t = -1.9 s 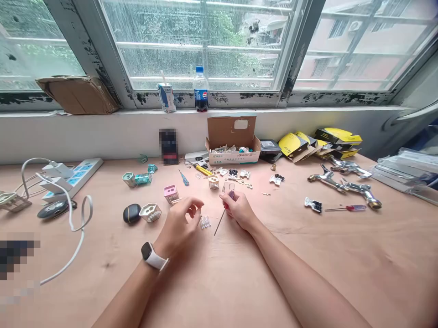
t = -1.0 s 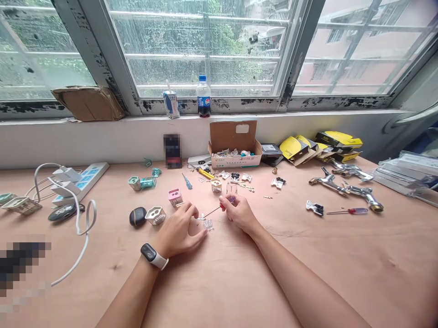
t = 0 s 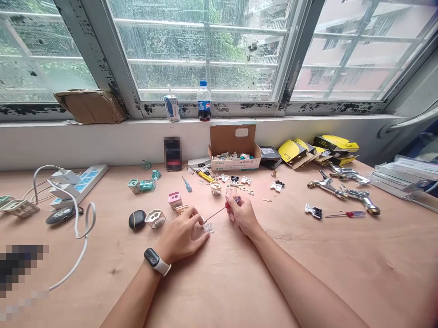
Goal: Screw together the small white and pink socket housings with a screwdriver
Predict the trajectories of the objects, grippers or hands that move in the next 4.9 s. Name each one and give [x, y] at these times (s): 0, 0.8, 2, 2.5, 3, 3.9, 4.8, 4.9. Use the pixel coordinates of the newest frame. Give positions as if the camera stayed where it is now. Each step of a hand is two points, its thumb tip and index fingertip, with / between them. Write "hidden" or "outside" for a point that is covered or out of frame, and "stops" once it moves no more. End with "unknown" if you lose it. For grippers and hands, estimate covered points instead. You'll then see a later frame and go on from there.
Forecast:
left hand: [207, 233]/[202, 228] [207, 233]/[209, 217] [206, 230]/[208, 223] [206, 229]/[208, 226] [206, 229]/[208, 228] [207, 228]/[207, 230] [207, 233]/[207, 216] [205, 229]/[205, 216]

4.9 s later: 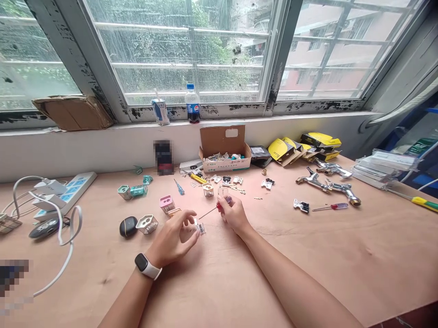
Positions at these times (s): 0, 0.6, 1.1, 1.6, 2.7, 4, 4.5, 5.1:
small clear plastic socket insert: [200, 229] [201, 229] [200, 230] [200, 230] [198, 228] [194, 222] stops
right hand: [217, 195]/[220, 206] [213, 199]/[216, 209] [218, 195]/[220, 206] [217, 195]/[220, 206] [219, 194]/[221, 205] [217, 196]/[220, 206] [216, 197]/[218, 208] [211, 204]/[218, 210]

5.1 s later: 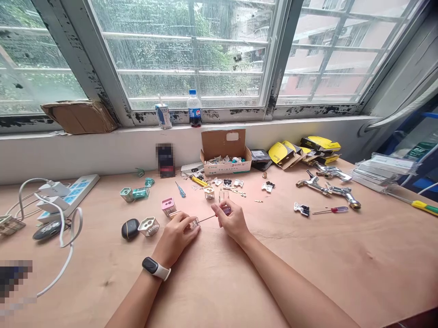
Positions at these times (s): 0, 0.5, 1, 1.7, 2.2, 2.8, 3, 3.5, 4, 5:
small clear plastic socket insert: [194, 223] [192, 223] [191, 222] [191, 223] [192, 223] [191, 222] [195, 222] [202, 228] stops
left hand: [198, 226]/[199, 220] [197, 225]/[197, 220] [197, 224]/[197, 220] [196, 223]/[196, 219] [196, 224]/[197, 220] [196, 224]/[197, 218] [198, 226]/[198, 217] [191, 225]/[196, 213] [184, 222]/[192, 219] [190, 225]/[196, 223]
right hand: [212, 206]/[219, 213] [214, 205]/[219, 213] [216, 203]/[218, 210] [217, 206]/[218, 208] [214, 207]/[219, 215] [214, 208]/[217, 213] [222, 199]/[226, 206] [219, 203]/[221, 211] [211, 209]/[215, 217] [219, 201]/[222, 213]

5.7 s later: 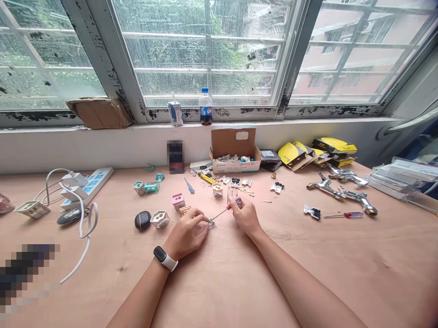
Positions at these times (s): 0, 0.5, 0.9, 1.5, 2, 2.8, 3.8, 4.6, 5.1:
red and purple handled screwdriver: [227, 209] [229, 209] [230, 211] [229, 210] [225, 210] [227, 209] [226, 212] [220, 215] [223, 212]
right hand: [229, 197]/[230, 209] [232, 196]/[234, 209] [233, 199]/[235, 211] [232, 197]/[233, 210] [227, 199]/[229, 211] [229, 198]/[231, 209] [227, 201]/[230, 212] [220, 206]/[222, 215] [224, 202]/[226, 212]

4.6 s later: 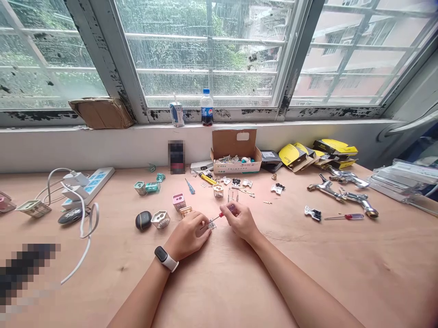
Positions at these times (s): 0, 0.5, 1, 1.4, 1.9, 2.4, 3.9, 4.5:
red and purple handled screwdriver: [221, 215] [224, 212] [228, 210] [229, 209] [229, 210] [226, 210] stops
left hand: [210, 229]/[209, 227] [210, 229]/[209, 226] [209, 224]/[209, 225] [207, 222]/[208, 225] [208, 223]/[209, 225] [207, 222]/[208, 225] [209, 224]/[210, 218] [208, 223]/[210, 218]
right hand: [221, 206]/[223, 215] [225, 202]/[227, 212] [232, 197]/[232, 208] [232, 197]/[233, 209] [231, 198]/[232, 209] [230, 199]/[231, 210] [229, 202]/[231, 214] [227, 203]/[230, 213]

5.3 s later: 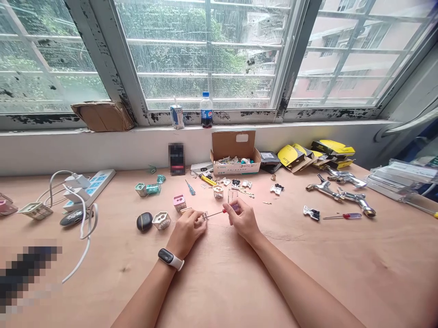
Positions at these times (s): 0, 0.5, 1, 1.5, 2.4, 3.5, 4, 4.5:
right hand: [224, 204]/[228, 211] [226, 203]/[227, 209] [223, 205]/[228, 211] [224, 204]/[228, 212] [222, 207]/[226, 215] [224, 205]/[228, 214] [222, 213]/[228, 216] [213, 225]/[209, 213]

